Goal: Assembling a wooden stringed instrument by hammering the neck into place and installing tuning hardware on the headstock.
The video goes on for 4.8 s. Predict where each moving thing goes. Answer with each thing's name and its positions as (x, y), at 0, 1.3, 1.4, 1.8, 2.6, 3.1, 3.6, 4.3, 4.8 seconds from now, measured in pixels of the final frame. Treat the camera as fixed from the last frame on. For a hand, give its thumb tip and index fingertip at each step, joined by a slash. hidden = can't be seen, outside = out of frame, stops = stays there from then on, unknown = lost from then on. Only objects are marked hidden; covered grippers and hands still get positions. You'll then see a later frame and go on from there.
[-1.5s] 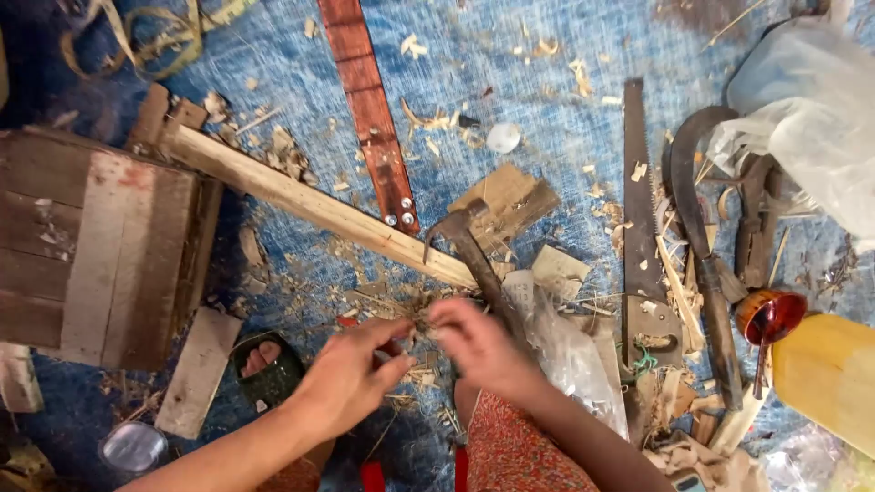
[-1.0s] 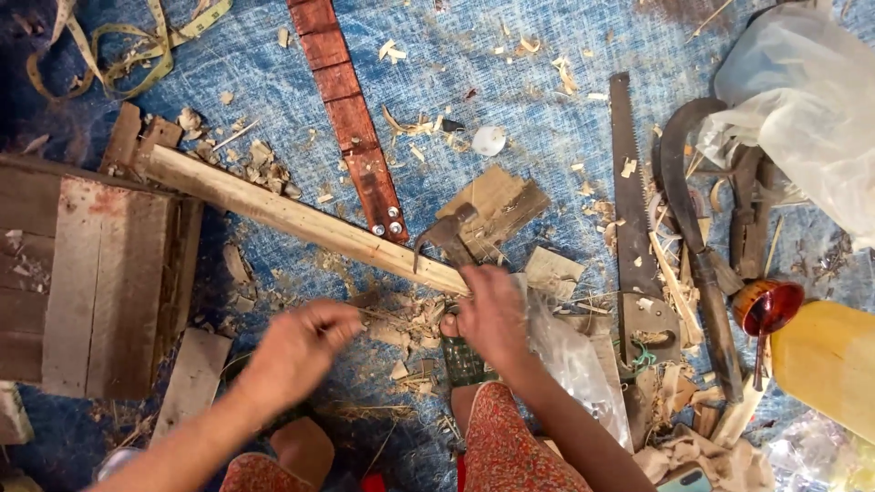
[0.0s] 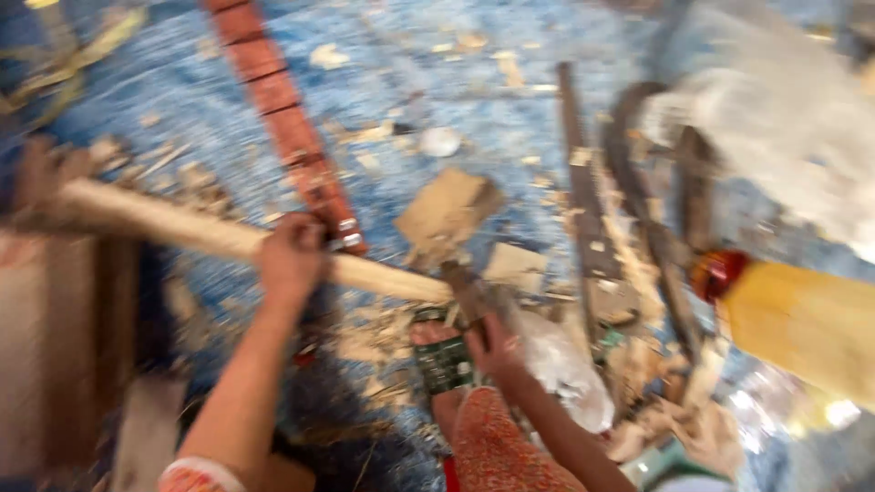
wooden stringed instrument with red-brown neck: (278, 107) (302, 126) (321, 127) (342, 98) (360, 123) (311, 99) (286, 174) (254, 92) (254, 92)
claw hammer: (473, 301) (455, 326) (452, 326) (425, 327) (506, 346) (495, 346) (425, 332) (440, 311) (441, 301)
left hand: (314, 237)/(315, 229) (318, 212)/(321, 213) (321, 202)/(328, 204) (357, 196)/(351, 199) (366, 251)/(366, 248) (358, 258)/(361, 254) (300, 283)/(300, 285) (302, 307)/(304, 307) unknown
right hand: (453, 336)/(470, 313) (463, 352)/(460, 311) (463, 353)/(458, 313) (439, 365)/(439, 320) (430, 330)/(432, 283) (421, 329)/(420, 280) (425, 352)/(418, 320) (447, 330)/(442, 301) (447, 319)/(443, 290)

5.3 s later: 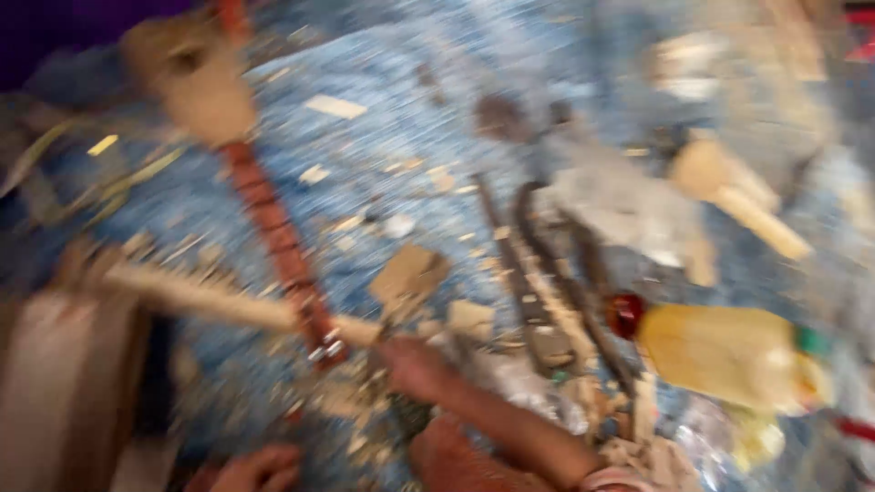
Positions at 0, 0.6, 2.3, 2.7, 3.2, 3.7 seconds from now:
wooden stringed instrument with red-brown neck: (260, 198) (259, 213) (290, 210) (273, 217) (285, 207) (305, 295)
claw hammer: (403, 353) (406, 364) stops
right hand: (391, 384)/(374, 347) (355, 374)/(329, 344) (335, 300)/(322, 291) (323, 298)/(307, 284) (319, 269)/(327, 267) (415, 385)/(413, 357)

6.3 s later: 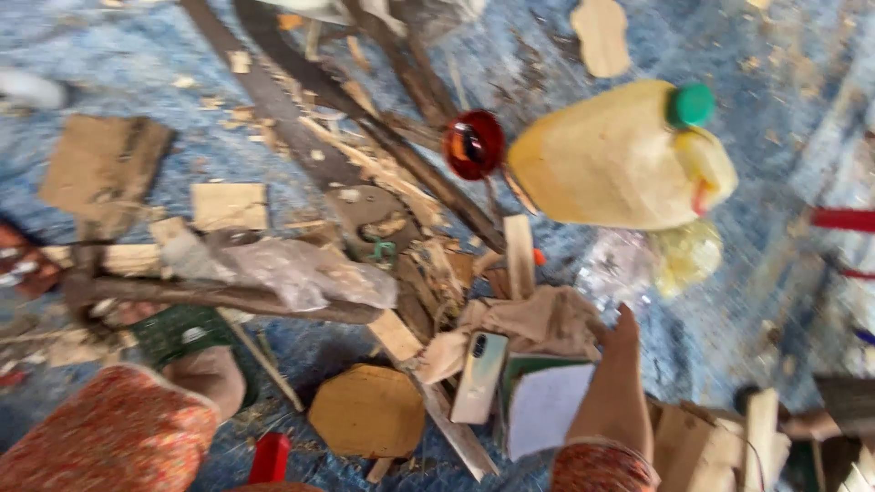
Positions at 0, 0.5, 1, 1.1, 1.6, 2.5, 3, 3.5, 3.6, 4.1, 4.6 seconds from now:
clear plastic bag with pink dots: (615, 268) (505, 323) (241, 457) (139, 438) outside outside outside outside outside outside outside

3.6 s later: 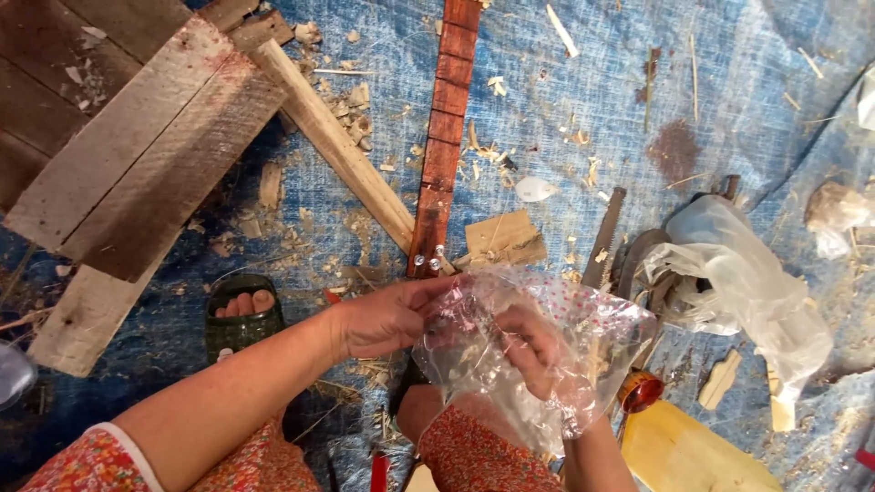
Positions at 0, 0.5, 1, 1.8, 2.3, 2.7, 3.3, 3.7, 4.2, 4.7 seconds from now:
claw hammer: (472, 327) (472, 327) (472, 327) (472, 327) (472, 327) (472, 327) (472, 327) (456, 308) (520, 321) (477, 293)
clear plastic bag with pink dots: (530, 348) (524, 378) (501, 391) (607, 465) (612, 447) stops
small metal nail: hidden hidden hidden hidden hidden hidden (416, 317) (416, 280) (417, 236) (415, 255)
left hand: (421, 337)/(471, 281) (447, 330)/(475, 291) (421, 337)/(438, 308) (398, 336)/(406, 319) (394, 328)/(397, 321) (408, 308)/(417, 298) (407, 319)/(418, 305) (354, 256)/(354, 251) (412, 242)/(414, 236) (410, 256)/(416, 254)
right hand: (500, 337)/(494, 336) (495, 379)/(483, 364) (576, 486)/(519, 439) outside (511, 272)/(517, 261) (471, 283)/(469, 288) (421, 325)/(421, 306) (462, 337)/(471, 307) (501, 344)/(493, 351) (456, 317)/(474, 292)

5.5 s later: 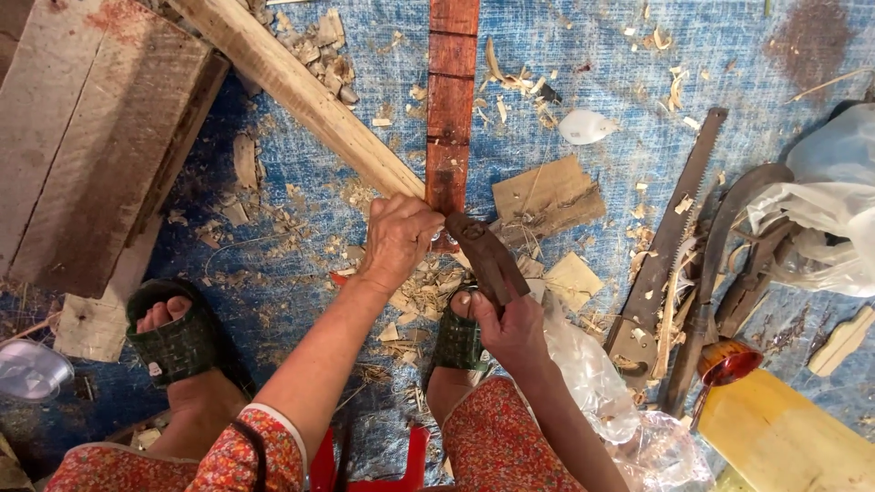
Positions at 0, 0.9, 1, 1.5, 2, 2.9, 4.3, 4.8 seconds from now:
claw hammer: (492, 267) (487, 266) (482, 267) (481, 258) (494, 273) (520, 279) (511, 265) (506, 266)
left hand: (439, 219)/(444, 222) (440, 223)/(444, 222) (439, 223)/(443, 221) (440, 224)/(441, 223) (440, 222)/(442, 225) (428, 213)/(437, 204) (453, 188)/(451, 159) (455, 241)/(455, 241)
right hand: (481, 297)/(491, 278) (468, 291)/(481, 270) (462, 290)/(477, 258) (468, 287)/(485, 252) (478, 299)/(481, 280) (497, 303)/(503, 288) (489, 290)/(500, 265) (482, 291)/(491, 271)

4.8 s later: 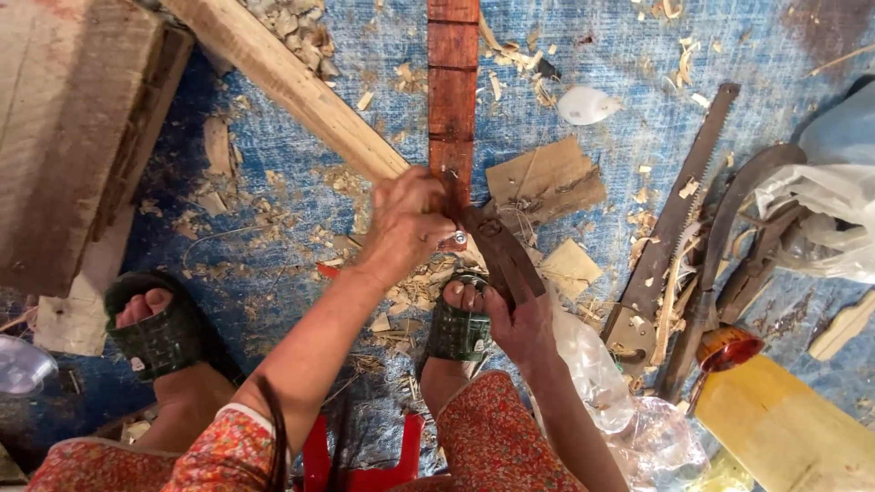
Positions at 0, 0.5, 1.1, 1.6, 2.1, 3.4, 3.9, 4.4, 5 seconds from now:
claw hammer: (505, 257) (513, 263) (502, 263) (501, 276) (490, 258) (513, 292) (532, 316) (483, 271) (512, 284)
left hand: (451, 229)/(452, 229) (449, 220)/(450, 221) (455, 219)/(451, 221) (452, 214)/(451, 221) (451, 216)/(447, 224) (447, 197)/(468, 154) (448, 205)/(471, 157) stops
right hand: (479, 283)/(489, 261) (488, 290)/(508, 256) (478, 293)/(489, 263) (476, 298)/(475, 268) (466, 285)/(473, 278) (474, 299)/(475, 264) (504, 314)/(502, 288) (486, 293)/(469, 236) (497, 306)/(480, 256)

